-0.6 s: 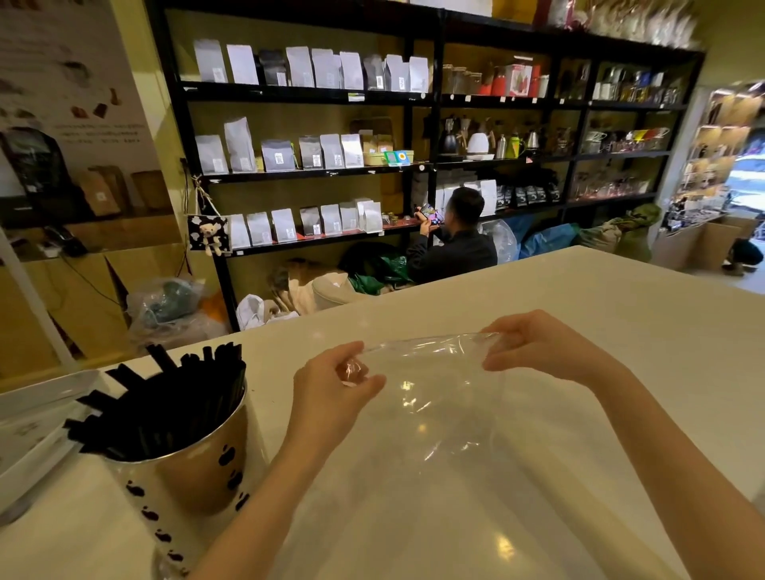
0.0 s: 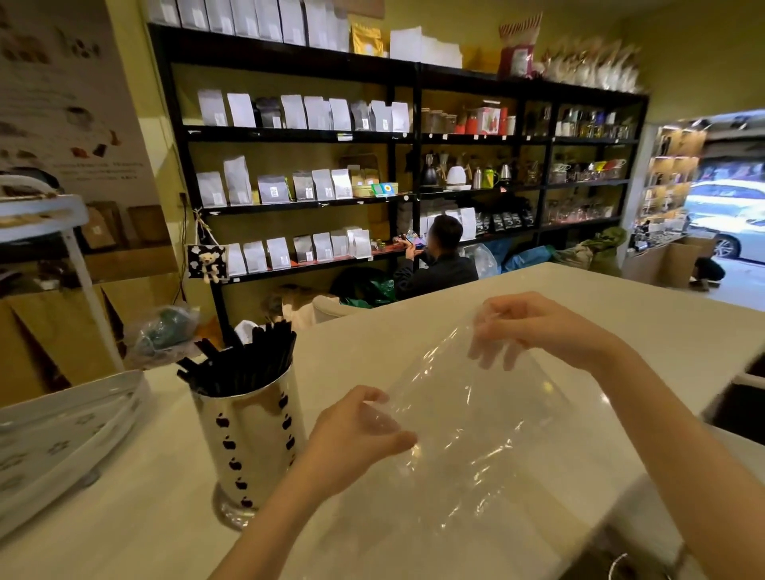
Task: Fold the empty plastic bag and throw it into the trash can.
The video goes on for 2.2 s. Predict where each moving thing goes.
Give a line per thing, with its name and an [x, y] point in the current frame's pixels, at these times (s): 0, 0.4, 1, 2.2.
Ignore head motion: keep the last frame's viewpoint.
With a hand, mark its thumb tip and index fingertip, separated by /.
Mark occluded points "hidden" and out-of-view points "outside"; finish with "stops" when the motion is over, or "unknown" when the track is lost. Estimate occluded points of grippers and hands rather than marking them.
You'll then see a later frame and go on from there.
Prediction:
clear plastic bag: [454, 460] outside outside outside
left hand: [421, 437]/[392, 392] outside outside outside
right hand: [473, 331]/[475, 341] [457, 432]/[455, 457] outside outside

